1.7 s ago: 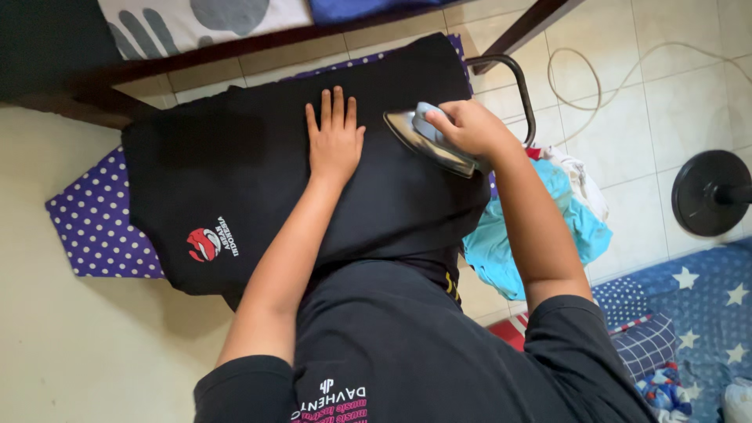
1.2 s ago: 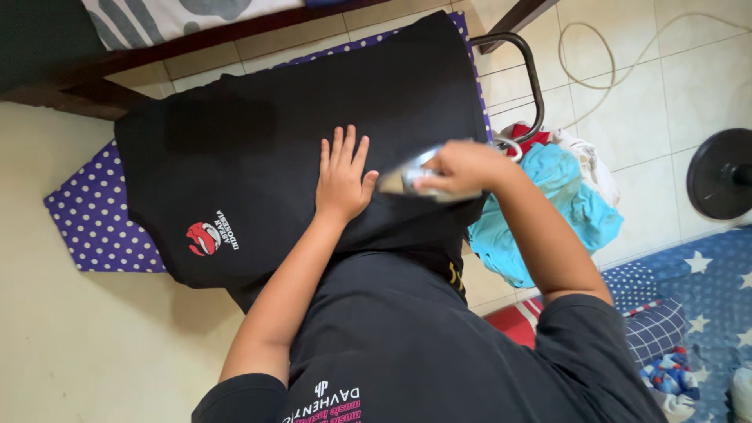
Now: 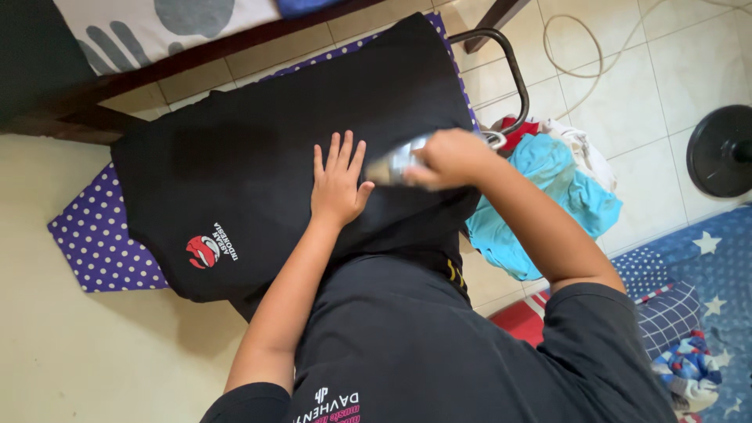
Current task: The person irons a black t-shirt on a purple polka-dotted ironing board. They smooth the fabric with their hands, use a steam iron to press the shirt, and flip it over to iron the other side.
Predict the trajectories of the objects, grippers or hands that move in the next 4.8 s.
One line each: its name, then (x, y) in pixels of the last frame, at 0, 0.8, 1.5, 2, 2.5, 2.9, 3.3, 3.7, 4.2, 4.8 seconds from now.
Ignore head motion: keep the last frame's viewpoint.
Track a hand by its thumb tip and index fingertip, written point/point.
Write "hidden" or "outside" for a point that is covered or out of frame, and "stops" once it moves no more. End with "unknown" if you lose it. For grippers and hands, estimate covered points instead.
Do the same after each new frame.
steam iron: (423, 162) (455, 139) (454, 123) (431, 123) (418, 129) (399, 122) (379, 118) (361, 116) (414, 103) (422, 82)
left hand: (378, 181)/(361, 142) (380, 178)/(364, 138) (376, 156)/(357, 119) (376, 155)/(356, 117) (375, 153)/(348, 116) (343, 129)/(312, 97) (322, 122)/(291, 89) (327, 124)/(297, 86) (327, 125)/(298, 86) (397, 127)/(376, 83)
right hand: (407, 175)/(422, 164) (453, 132)/(466, 135) (456, 92)/(467, 99) (435, 91)/(447, 95) (412, 115)/(429, 116) (392, 106)/(408, 110) (371, 103)/(387, 103) (350, 98)/(371, 100) (413, 71)/(427, 76) (419, 33)/(434, 50)

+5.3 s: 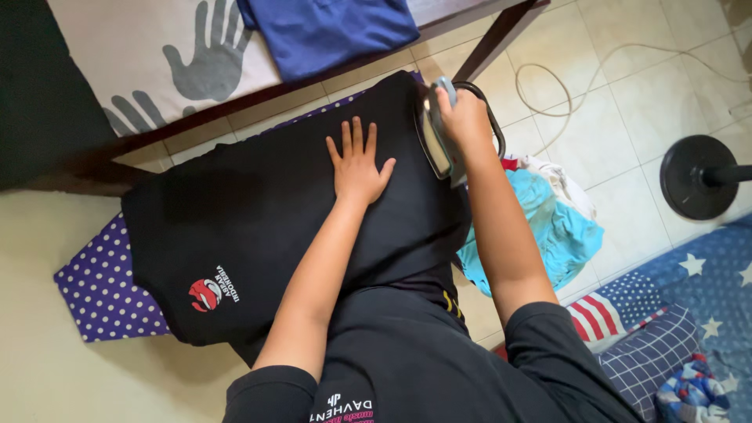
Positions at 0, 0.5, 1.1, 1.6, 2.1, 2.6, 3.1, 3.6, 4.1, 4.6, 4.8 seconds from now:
steam iron: (442, 132) (502, 93) (482, 118) (479, 125) (477, 124) (494, 128) stops
black t-shirt with red logo: (300, 217) (300, 217) (300, 217) (300, 217) (300, 217) (300, 217) (300, 217) (300, 217) (290, 197) (312, 194) (312, 193)
left hand: (393, 161)/(371, 123) (391, 161)/(370, 125) (391, 162)/(370, 125) (390, 163)/(369, 125) (389, 161)/(368, 124) (378, 162)/(358, 131) (275, 172)/(240, 150) (197, 194)/(153, 182) (150, 178)/(115, 178) (127, 162)/(126, 168) (133, 160)/(131, 164)
right hand: (440, 88)/(451, 101) (515, 87)/(516, 89) (492, 132)/(489, 140) (488, 142)/(482, 145) (487, 139)/(480, 148) (518, 170)/(525, 136) (409, 137)/(416, 111) (408, 129)/(420, 95) (410, 87)/(409, 65) (429, 59)/(436, 57) (431, 53)/(439, 49)

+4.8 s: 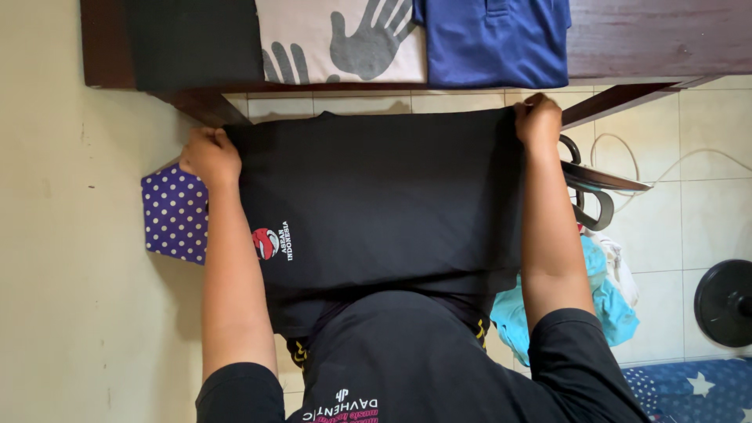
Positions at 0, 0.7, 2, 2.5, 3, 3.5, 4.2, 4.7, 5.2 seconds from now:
black t-shirt with red logo: (378, 206) (381, 207) (376, 242) (381, 243) (377, 244) (378, 242) (372, 241) (369, 242) (364, 240)
left hand: (220, 130)/(215, 133) (224, 121)/(218, 123) (206, 231)/(209, 224) (220, 183)/(221, 194) (216, 179)/(220, 190) (214, 178)/(209, 185) (211, 176)/(204, 180) (228, 206)/(221, 192) (226, 215)/(222, 196)
right hand: (520, 103)/(529, 102) (520, 110)/(517, 111) (519, 199)/(533, 184) (530, 194)/(547, 175) (507, 196)/(520, 177) (485, 179)/(512, 157) (473, 187)/(514, 159) (344, 189)/(336, 170) (284, 169)/(284, 160)

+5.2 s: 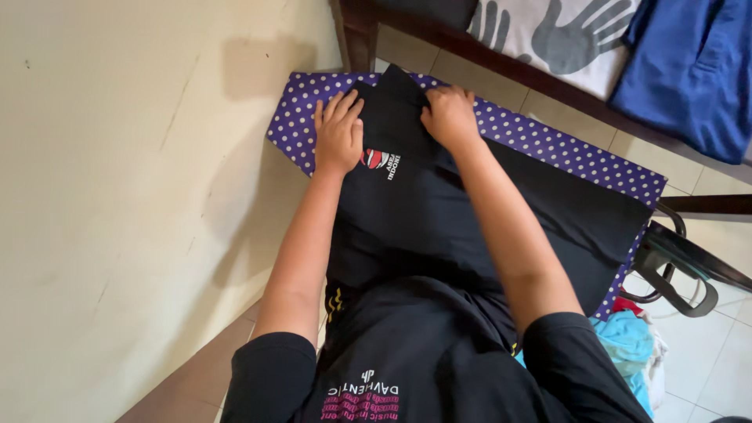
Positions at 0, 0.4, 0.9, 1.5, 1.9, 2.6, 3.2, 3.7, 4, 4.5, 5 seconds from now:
black t-shirt with red logo: (470, 211) (473, 211) (473, 211) (467, 216) (467, 216) (467, 216) (467, 216) (447, 207) (439, 208) (449, 200) (439, 204)
left hand: (357, 121)/(361, 102) (345, 113)/(363, 101) (367, 120)/(366, 99) (411, 146)/(408, 119) (420, 181)/(400, 139) (394, 123)/(375, 81) (460, 196)/(476, 146) (485, 203)/(510, 164) (482, 212)/(509, 169) (488, 223)/(492, 213) (506, 202)/(508, 189)
right hand: (426, 110)/(430, 102) (400, 250)/(382, 235) (362, 233)/(336, 209) (419, 173)/(420, 172) (427, 183)/(440, 140) (437, 181)/(443, 143) (539, 224)/(581, 206) (590, 181)/(596, 190) (600, 179)/(608, 189) (588, 232)/(599, 241) (593, 209)/(609, 210)

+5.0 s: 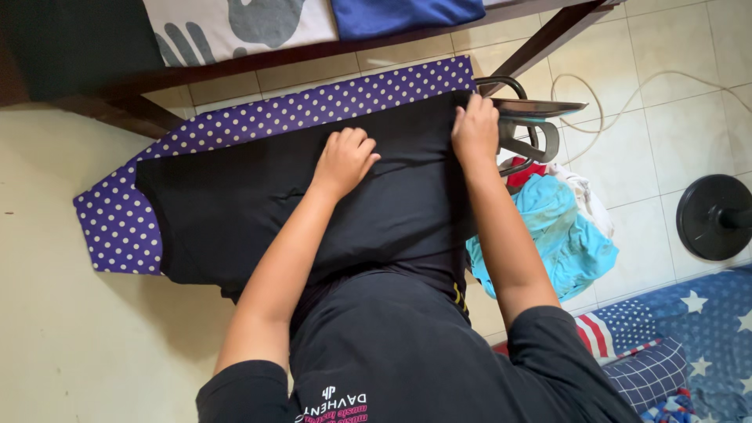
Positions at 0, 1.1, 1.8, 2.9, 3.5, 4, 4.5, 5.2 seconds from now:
steam iron: (532, 121) (532, 121) (532, 121) (532, 121) (532, 121) (525, 117) (546, 95) (163, 161)
black t-shirt with red logo: (323, 202) (317, 202) (315, 186) stops
left hand: (377, 158)/(371, 147) (382, 177)/(381, 136) (378, 170)/(375, 125) (408, 160)/(403, 117) (410, 159)/(404, 117) (403, 161)/(399, 118) (402, 156)/(397, 115) (264, 195)/(213, 182)
right hand: (459, 108)/(472, 100) (428, 91)/(441, 89) (396, 132)/(403, 103) (409, 134)/(427, 92) (461, 166)/(466, 145) (495, 140)/(506, 136) (538, 112)/(529, 122) (249, 129)/(270, 126)

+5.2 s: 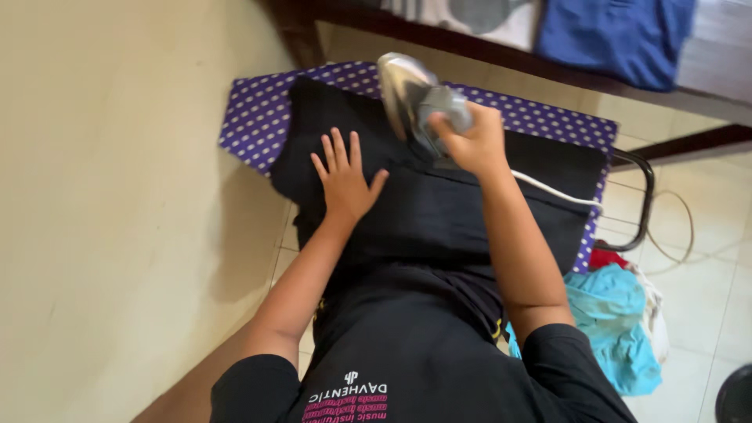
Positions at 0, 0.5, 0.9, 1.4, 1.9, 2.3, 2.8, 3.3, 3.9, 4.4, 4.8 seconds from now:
steam iron: (423, 112) (390, 153) (393, 153) (385, 157) (379, 153) (373, 164) (386, 162) (385, 179) (384, 189) (381, 170) (385, 168)
left hand: (383, 172)/(350, 137) (352, 160)/(330, 130) (344, 123)/(348, 97) (342, 125)/(353, 104) (336, 127)/(352, 112) (342, 125)/(350, 111) stops
right hand: (433, 116)/(444, 123) (387, 134)/(404, 135) (389, 141)/(403, 142) (379, 148)/(391, 144) (374, 140)/(387, 139) (367, 153)/(377, 151) (371, 169)/(382, 164) (372, 186)/(381, 180) (372, 206)/(383, 197) (363, 182)/(378, 176) (383, 169)/(389, 161)

